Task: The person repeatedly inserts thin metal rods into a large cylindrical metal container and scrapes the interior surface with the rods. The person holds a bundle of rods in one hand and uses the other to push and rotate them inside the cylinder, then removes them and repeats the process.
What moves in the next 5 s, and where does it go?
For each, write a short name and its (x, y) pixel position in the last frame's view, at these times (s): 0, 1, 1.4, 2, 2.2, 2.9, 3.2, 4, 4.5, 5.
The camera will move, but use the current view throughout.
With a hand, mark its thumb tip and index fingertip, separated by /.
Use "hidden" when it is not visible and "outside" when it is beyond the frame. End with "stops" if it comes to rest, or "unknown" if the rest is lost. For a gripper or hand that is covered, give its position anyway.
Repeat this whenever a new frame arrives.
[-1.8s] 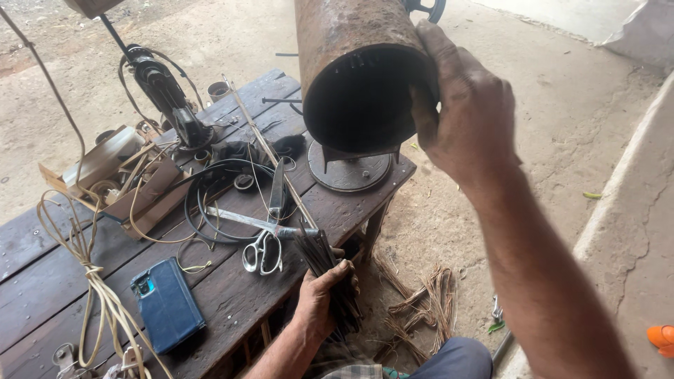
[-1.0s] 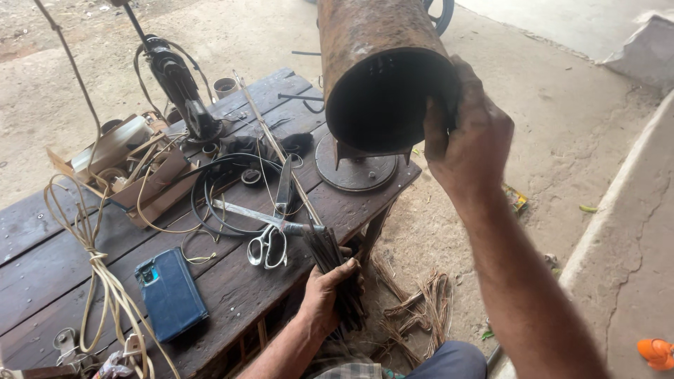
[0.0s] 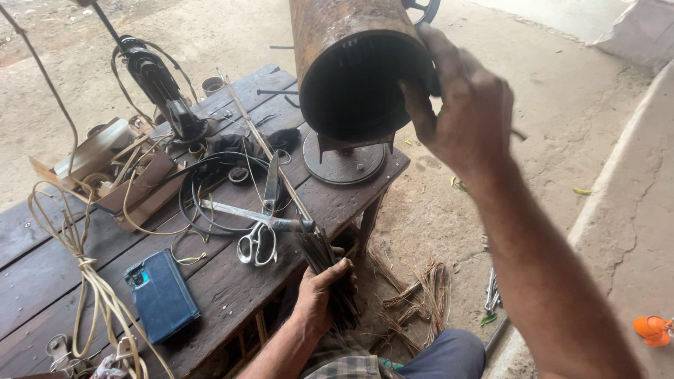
large rusty metal cylinder: (360, 55) (353, 41) (350, 44) (310, 12) (310, 12) (293, 34) (283, 43) (346, 61) (330, 49) (354, 40)
bundle of thin dark rods: (330, 278) (330, 267) (328, 276) (295, 279) (290, 281) (293, 283) (290, 282) (305, 280) (305, 281) (291, 283)
single thin dark rod: (516, 134) (562, 19) (559, 45) outside (547, 29) (369, 164) (391, 168) (420, 157) (443, 148) (443, 131)
left hand: (345, 261)/(341, 252) (344, 254)/(338, 245) (343, 261)/(339, 251) (306, 261)/(304, 249) (295, 257)/(294, 247) (296, 257)/(294, 247) (296, 260)/(292, 250) (318, 261)/(315, 252) (317, 259)/(313, 250) (303, 263)/(298, 253)
right hand: (403, 66)/(418, 26) (400, 24)/outside (404, 26)/outside outside (492, 46)/(503, 25) (270, 124)/(310, 94) (302, 130)/(326, 107) (377, 133)/(390, 133) (337, 122)/(352, 118) (335, 82)/(342, 81)

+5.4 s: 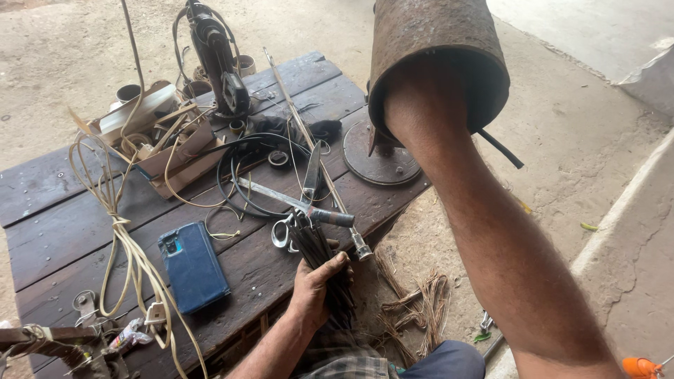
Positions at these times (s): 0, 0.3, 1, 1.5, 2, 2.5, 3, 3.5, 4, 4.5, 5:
large rusty metal cylinder: (436, 47) (433, 45) (422, 55) (422, 55) (434, 56) (453, 55) (446, 56) (444, 47) (461, 47) (441, 53) (441, 53)
bundle of thin dark rods: (325, 273) (326, 274) (334, 251) (328, 262) (321, 267) (319, 269) (346, 267) (355, 273) (347, 274) (346, 266) (336, 246)
single thin dark rod: (497, 145) (491, 147) (447, 289) hidden hidden hidden (475, 192) (554, 160) (559, 159) (503, 229) (456, 286)
left hand: (342, 256)/(335, 245) (342, 256)/(335, 245) (339, 234)/(348, 231) (338, 242)/(337, 235) (334, 248)/(329, 238) (331, 250)/(327, 237) (364, 256)/(357, 246) (372, 262)/(366, 251) (364, 260)/(358, 251) (364, 254)/(359, 244) (355, 238)/(352, 229)
right hand: (393, 78)/(399, 80) (388, 81)/(393, 85) (360, 260)/(354, 252) (425, 170)/(468, 143) (479, 79)/(510, 36) (501, 68)/(520, 20) (555, 198)/(557, 165) (438, 120)/(435, 110) (447, 122)/(450, 126) (422, 207)/(420, 200) (367, 260)/(370, 243)

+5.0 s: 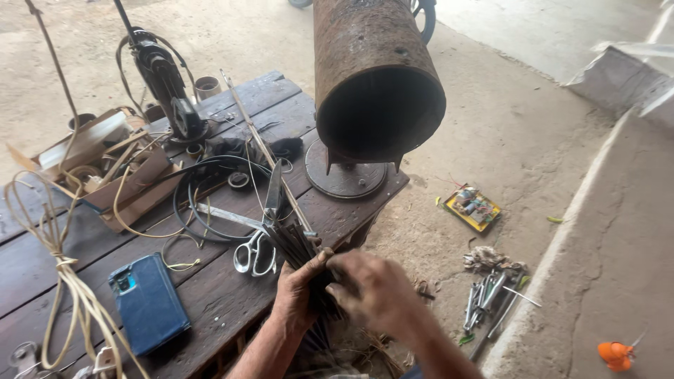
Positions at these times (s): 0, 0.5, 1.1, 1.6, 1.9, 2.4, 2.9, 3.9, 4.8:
bundle of thin dark rods: (303, 265) (303, 285) (310, 291) stops
single thin dark rod: (423, 295) hidden hidden (531, 143) (520, 179) (538, 159) (547, 141) (522, 169) (556, 130)
left hand: (321, 255)/(318, 246) (324, 272)/(320, 262) (330, 281)/(324, 269) (325, 276)/(319, 266) (326, 277)/(319, 267) (323, 277)/(318, 267) (325, 275)/(319, 264) stops
right hand: (334, 276)/(337, 259) (399, 117)/(426, 89) (403, 112)/(440, 69) (419, 86)/(431, 47) (406, 98)/(442, 51) (413, 81)/(444, 33) (415, 83)/(435, 42) (420, 89)/(439, 44) (444, 70)/(426, 43)

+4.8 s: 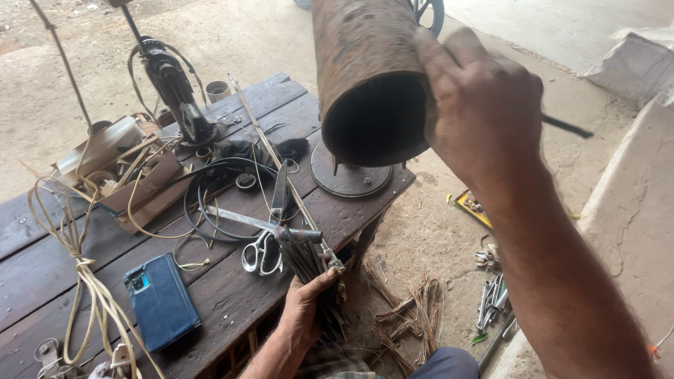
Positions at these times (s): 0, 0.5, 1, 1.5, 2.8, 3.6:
bundle of thin dark rods: (316, 286) (329, 279) (326, 268) (326, 270) (355, 265) (371, 259)
single thin dark rod: (558, 123) (402, 228) hidden hidden hidden hidden
left hand: (333, 271)/(328, 263) (340, 267)/(342, 256) (333, 263)/(346, 261) (350, 269)/(337, 247) (375, 264)/(369, 260) (391, 259)/(383, 258)
right hand: (442, 66)/(423, 40) (461, 231)/(448, 200) (350, 323)/(340, 320) (392, 292)/(377, 266) (413, 282)/(384, 273) (463, 300)/(450, 299)

